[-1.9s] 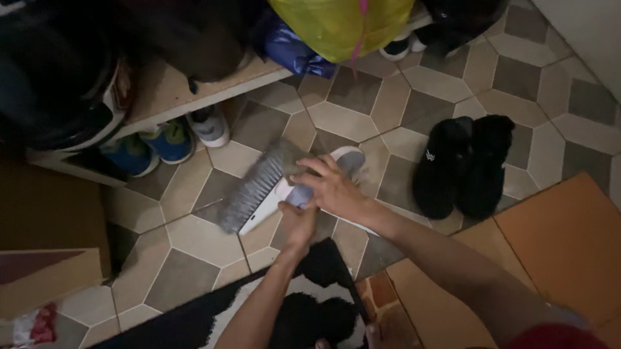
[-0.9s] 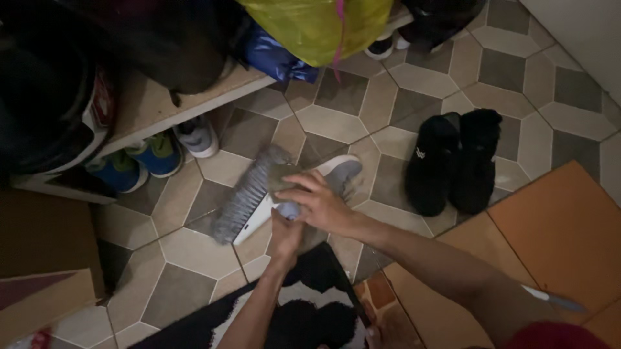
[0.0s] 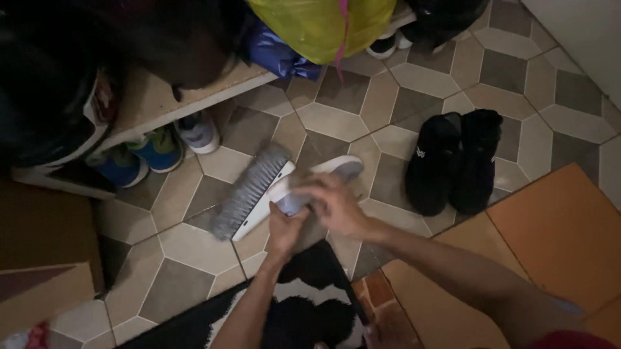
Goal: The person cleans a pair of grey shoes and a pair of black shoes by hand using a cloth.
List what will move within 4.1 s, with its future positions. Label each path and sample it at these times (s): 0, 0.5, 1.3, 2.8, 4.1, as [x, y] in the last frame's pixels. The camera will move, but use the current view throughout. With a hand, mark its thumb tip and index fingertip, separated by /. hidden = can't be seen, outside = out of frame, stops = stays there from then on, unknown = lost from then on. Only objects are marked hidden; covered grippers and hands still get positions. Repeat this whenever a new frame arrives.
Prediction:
grey sneaker with white sole: [294, 197] [309, 195] [313, 199] [319, 189] [315, 191]
small grey-brown cloth: [303, 181] [335, 175] [334, 172] [349, 154] [341, 167]
left hand: [305, 209]/[286, 200] [316, 209]/[288, 198] [319, 213]/[292, 197] [322, 204]/[285, 197] [319, 203]/[290, 200]
right hand: [314, 208]/[299, 187] [345, 195]/[326, 177] [335, 183]/[333, 180] [354, 186]/[342, 163] [346, 184]/[334, 169]

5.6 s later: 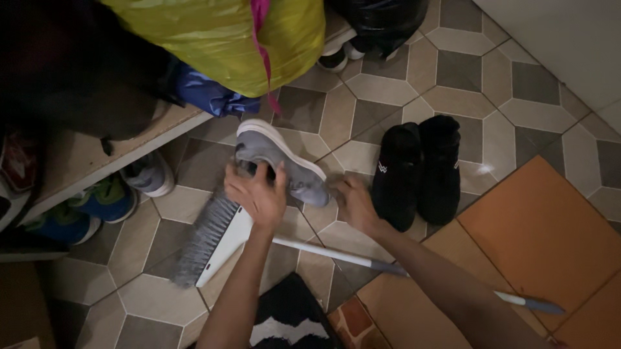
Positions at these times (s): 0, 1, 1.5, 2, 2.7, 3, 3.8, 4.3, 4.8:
grey sneaker with white sole: [279, 163] [284, 215] [289, 217] [289, 216] [280, 181] [275, 199] [256, 194] [260, 187] [258, 186]
small grey-brown cloth: [335, 183] [340, 191] [320, 203] [316, 196] [282, 132] [255, 163] [233, 163] [270, 170] [239, 152]
left hand: [283, 167]/[265, 163] [264, 186]/[252, 187] [268, 188]/[259, 189] [268, 194]/[266, 197] [243, 187]/[256, 194] [244, 197]/[251, 201] [224, 200]/[226, 199] [230, 199]/[229, 203] [224, 195]/[233, 196]
right hand: [335, 193]/[329, 186] [356, 209]/[342, 192] [333, 224]/[317, 211] [329, 209]/[313, 197] [307, 151]/[287, 132] [286, 190]/[255, 180] [251, 185]/[216, 169] [294, 199]/[264, 185] [262, 179]/[233, 165]

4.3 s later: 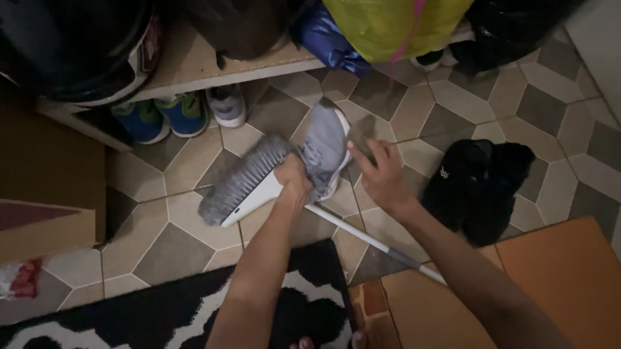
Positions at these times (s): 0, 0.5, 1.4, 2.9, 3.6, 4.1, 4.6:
grey sneaker with white sole: [324, 150] [321, 149] [309, 150] [311, 131] [340, 137] [335, 142] [339, 142]
small grey-brown cloth: [361, 133] [345, 104] [345, 115] [328, 204] [388, 177] [364, 159] [358, 157]
left hand: [294, 151]/[289, 155] [290, 146]/[293, 150] [285, 148]/[290, 153] [307, 134]/[314, 141] [349, 186]/[345, 174] [348, 140]/[340, 132] [346, 138]/[346, 133]
right hand: [370, 169]/[352, 144] [352, 138]/[338, 114] [353, 144]/[342, 121] [337, 217]/[331, 181] [392, 171]/[392, 157] [371, 182]/[358, 173] [368, 187]/[351, 176]

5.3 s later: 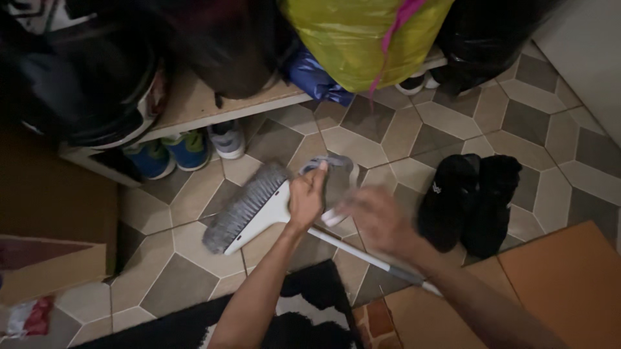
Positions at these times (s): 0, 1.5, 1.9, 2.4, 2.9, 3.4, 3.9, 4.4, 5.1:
grey sneaker with white sole: [335, 182] [257, 121] [254, 122] [266, 128] [250, 128] [250, 128] [250, 137] [250, 136] [261, 134]
small grey-brown cloth: [345, 197] [281, 158] [274, 155] [280, 148] [294, 170] [268, 162] [270, 158] [268, 157] [328, 146]
white broom with grey bristles: [256, 213] [256, 213] [256, 213] [256, 213] [237, 202] [237, 250] [252, 248] stops
left hand: [324, 166]/[325, 182] [285, 131]/[271, 123] [266, 139]/[247, 120] [269, 135]/[257, 120] [294, 186]/[291, 173] [281, 241]/[269, 227] [231, 150]/[216, 131] [219, 144]/[219, 136] [308, 159]/[302, 128]
right hand: [365, 214]/[348, 201] [283, 157]/[277, 147] [284, 152]/[270, 137] [289, 149]/[278, 134] [302, 169]/[294, 159] [270, 159]/[261, 143] [259, 156]/[257, 119] [263, 156]/[253, 126] [335, 153]/[324, 136]

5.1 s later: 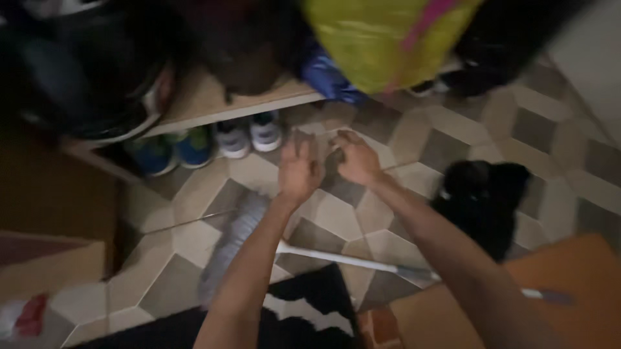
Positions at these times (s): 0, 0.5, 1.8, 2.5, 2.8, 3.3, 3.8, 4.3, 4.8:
small grey-brown cloth: [335, 151] [500, 220] [462, 197] [469, 185] [394, 176] [413, 175] [411, 143] [446, 144] [456, 162]
black sneaker with white logo: [460, 199] [426, 203] [377, 204] [392, 203] [374, 212] [357, 221] [374, 206] [378, 178] [369, 180]
left hand: [314, 164]/[309, 133] [436, 208]/[443, 198] [373, 196]/[355, 198] [374, 191]/[392, 192] [371, 199]/[389, 198] [372, 202]/[391, 207] [365, 188]/[385, 188] [363, 171]/[373, 168] [356, 175]/[364, 170]
right hand: [341, 159]/[331, 141] [521, 216]/[509, 202] [464, 195]/[469, 181] [477, 169]/[467, 157] [413, 211]/[392, 187] [416, 207]/[404, 180] [425, 181]/[408, 154] [445, 168]/[449, 132] [452, 182]/[457, 154]

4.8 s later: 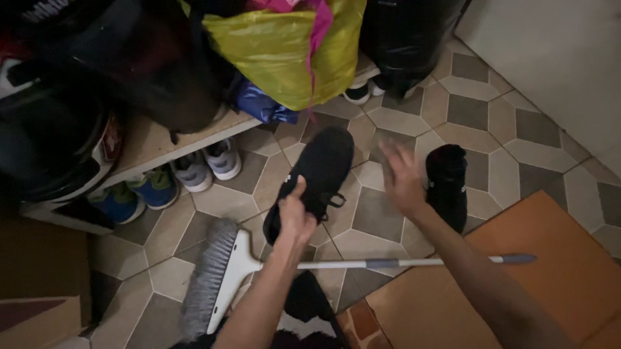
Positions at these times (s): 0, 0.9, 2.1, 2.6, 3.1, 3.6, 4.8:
small grey-brown cloth: [384, 148] [360, 183] [334, 169] [355, 154] [366, 160] [383, 155] [312, 168]
black sneaker with white logo: [315, 181] [303, 185] [297, 209] [300, 212] [300, 209] [293, 195] [293, 209]
left hand: [300, 178]/[309, 173] [289, 180]/[300, 174] [329, 205]/[327, 217] [324, 216]/[322, 208] [320, 218]/[319, 202] [308, 189]/[309, 221] [324, 196]/[321, 213]
right hand: [387, 167]/[382, 142] [368, 192]/[355, 170] [347, 194]/[331, 174] [378, 182]/[355, 160] [378, 182]/[356, 171] [384, 174]/[371, 156] [339, 184]/[317, 169]

